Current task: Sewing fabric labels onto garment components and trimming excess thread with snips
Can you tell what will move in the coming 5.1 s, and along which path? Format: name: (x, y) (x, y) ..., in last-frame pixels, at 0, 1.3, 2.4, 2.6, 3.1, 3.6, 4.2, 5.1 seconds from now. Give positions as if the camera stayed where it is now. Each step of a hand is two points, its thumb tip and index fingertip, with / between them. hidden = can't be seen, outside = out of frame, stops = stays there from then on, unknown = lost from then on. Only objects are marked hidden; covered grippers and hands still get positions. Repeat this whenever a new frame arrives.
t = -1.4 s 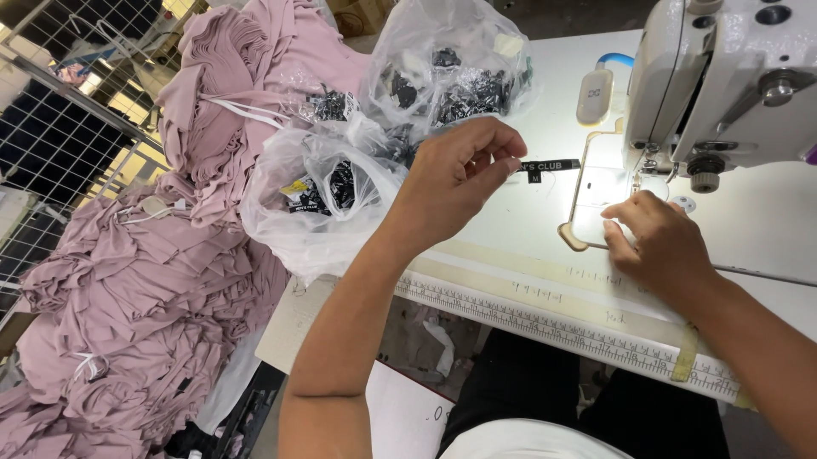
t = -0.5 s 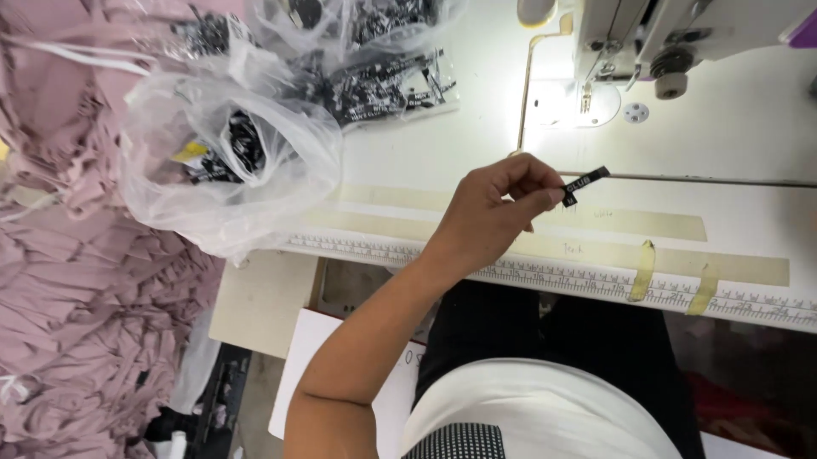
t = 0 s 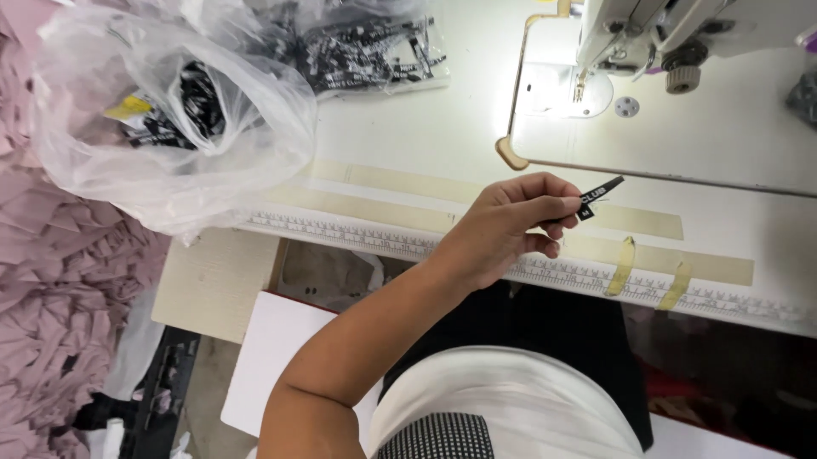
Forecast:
black MEN'S CLUB label with size tag: (588, 199) (618, 263) (564, 171) (546, 129) (547, 126) (550, 126) (549, 125) (551, 116)
dark metal thread snips: hidden (692, 276) (638, 159) (592, 137) (597, 149) (599, 148) (600, 147) (569, 178)
left hand: (574, 203)/(581, 202) (607, 259)/(609, 264) (543, 165)/(555, 161) (522, 120)/(528, 120) (522, 100)/(526, 100) (523, 103)/(529, 103) stops
right hand: (757, 260)/(738, 234) (673, 273)/(649, 275) (586, 167)/(586, 182) (568, 138)/(578, 152) (584, 147)/(586, 148) (585, 148)/(590, 140) (588, 150)/(591, 142) (591, 169)/(554, 133)

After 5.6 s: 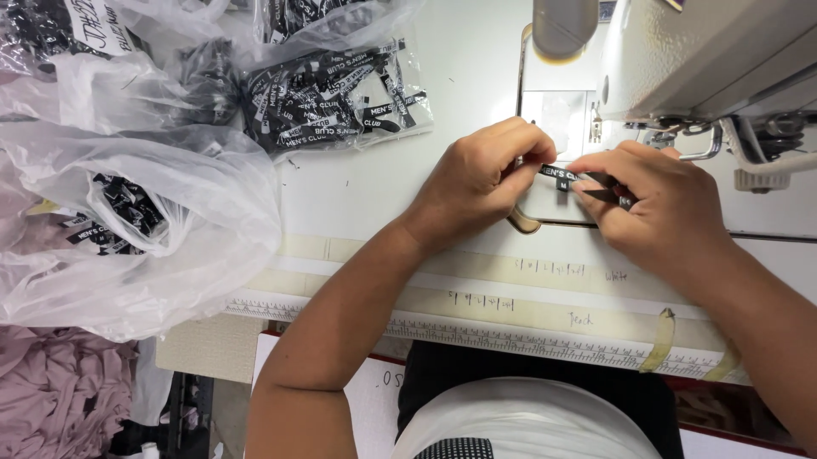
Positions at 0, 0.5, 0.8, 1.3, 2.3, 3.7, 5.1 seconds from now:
black MEN'S CLUB label with size tag: (563, 176) (567, 180) (568, 181) (572, 182) (575, 218) (546, 154) (541, 158)
dark metal thread snips: (615, 194) (630, 181) (629, 182) (631, 181) (675, 234) (615, 152) (592, 165)
left hand: (523, 166)/(541, 167) (532, 169)/(551, 172) (532, 169)/(552, 173) (540, 172)/(555, 175) (548, 228)/(546, 228) (496, 155)/(498, 169) (502, 163)/(501, 168)
right hand: (585, 192)/(576, 166) (589, 188)/(587, 188) (587, 190)/(589, 195) (595, 190)/(598, 196) (605, 211)/(606, 221) (590, 147)/(621, 163) (571, 167)/(569, 158)

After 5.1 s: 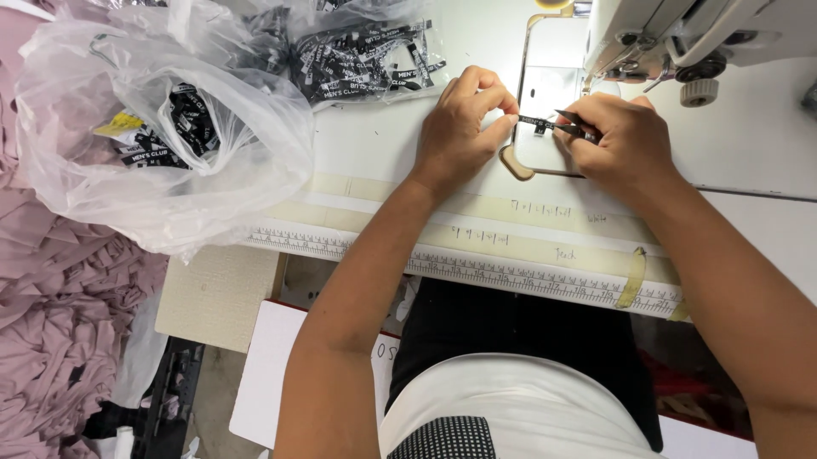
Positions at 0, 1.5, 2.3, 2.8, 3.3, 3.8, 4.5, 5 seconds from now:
black MEN'S CLUB label with size tag: (540, 124) (544, 126) (567, 202) (562, 185) (576, 203) (579, 220) (551, 125) (550, 125)
dark metal thread snips: (582, 129) (620, 142) (674, 147) stops
left hand: (507, 121)/(506, 125) (513, 126)/(513, 131) (537, 179)/(535, 172) (525, 180)/(531, 182) (545, 201)/(556, 204) (546, 218)/(551, 223) (520, 121)/(524, 129) (518, 121)/(522, 129)
right hand: (565, 137)/(564, 131) (577, 164)/(615, 122) (560, 171)/(549, 181) (595, 200)/(596, 195) (600, 192)/(624, 194) (607, 203)/(614, 192) (584, 126)/(588, 136) (585, 125)/(587, 138)

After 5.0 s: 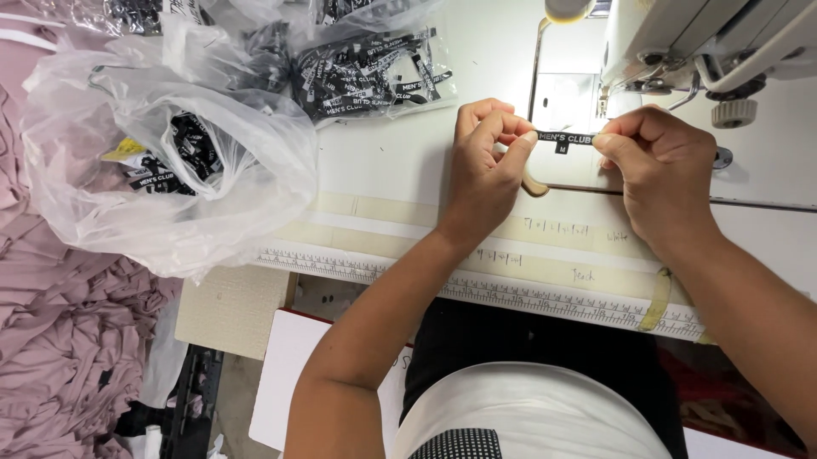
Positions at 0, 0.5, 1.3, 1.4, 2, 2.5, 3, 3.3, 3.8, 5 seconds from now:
black MEN'S CLUB label with size tag: (563, 139) (565, 138) (568, 143) (572, 138) (567, 111) (562, 114) (561, 120) (562, 122) (563, 123) (574, 141)
dark metal thread snips: (720, 158) (720, 158) (720, 158) (720, 158) (720, 158) (654, 135) (592, 132) (606, 125) (609, 126) (625, 103)
left hand: (528, 137)/(532, 145) (522, 136)/(535, 136) (557, 149)/(562, 158) (556, 147)/(561, 156) (537, 117)/(557, 114) (531, 119)/(551, 112) (531, 123)/(550, 117) (531, 124)/(552, 120) (533, 126)/(552, 119) (542, 133)/(560, 123)
right hand: (601, 136)/(604, 151) (601, 137)/(605, 152) (595, 136)/(593, 147) (598, 132)/(597, 144) (652, 153)/(649, 144) (698, 154)/(680, 146) (594, 145)/(603, 115) (600, 139)/(604, 120) (600, 140)/(605, 125) (609, 139)/(613, 160)

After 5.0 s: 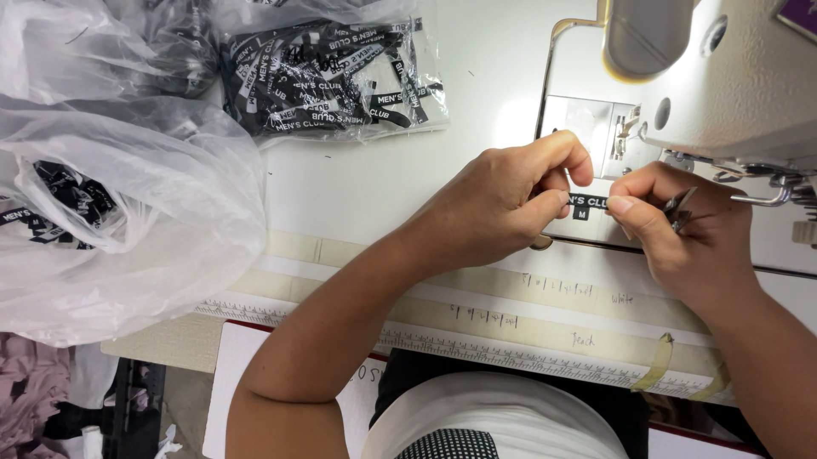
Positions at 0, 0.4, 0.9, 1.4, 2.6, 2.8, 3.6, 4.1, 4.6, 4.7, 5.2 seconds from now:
dark metal thread snips: (677, 208) (672, 210) (660, 226) (644, 271) (697, 199) (685, 203) (635, 202) (624, 204) stops
left hand: (552, 201)/(576, 192) (551, 200)/(576, 193) (547, 195)/(572, 191) (542, 189)/(567, 184) (592, 191)/(570, 207) (596, 183)/(587, 203) (574, 186)/(563, 204) (566, 190)/(553, 207) (565, 192)/(555, 209) (567, 192)/(558, 209) (571, 185)/(560, 203)
right hand: (619, 195)/(620, 220) (617, 195)/(620, 221) (613, 198)/(617, 192) (608, 228)/(624, 220) (614, 200)/(613, 212) (608, 203)/(611, 221) (605, 196)/(653, 212) (604, 199)/(653, 215) (599, 204)/(645, 223) (601, 206)/(649, 233) (604, 201)/(650, 220)

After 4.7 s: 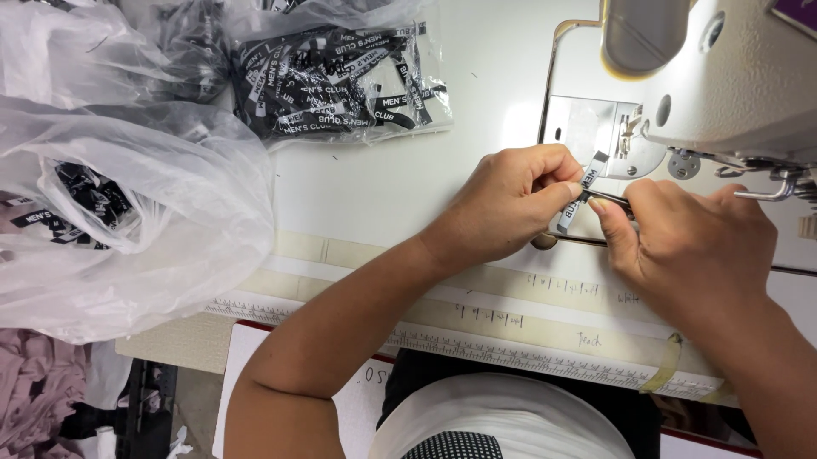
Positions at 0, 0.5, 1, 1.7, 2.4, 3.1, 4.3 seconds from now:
black MEN'S CLUB label with size tag: (582, 193) (584, 186) (581, 191) (584, 185) (585, 186) (612, 194) (609, 201)
dark metal thread snips: (620, 203) (626, 200) (623, 202) (626, 200) (626, 204) (677, 193) (670, 219)
left hand: (571, 188)/(562, 205) (575, 182)/(564, 200) (571, 187)/(559, 204) (575, 178)/(567, 198) (577, 180)/(569, 200) (579, 191)/(583, 204) (597, 207)/(580, 216)
right hand: (607, 204)/(657, 230) (610, 199)/(657, 217) (607, 197)/(655, 224) (610, 199)/(663, 224) (612, 206)/(648, 228) (622, 201)/(629, 227) (627, 203)/(623, 216)

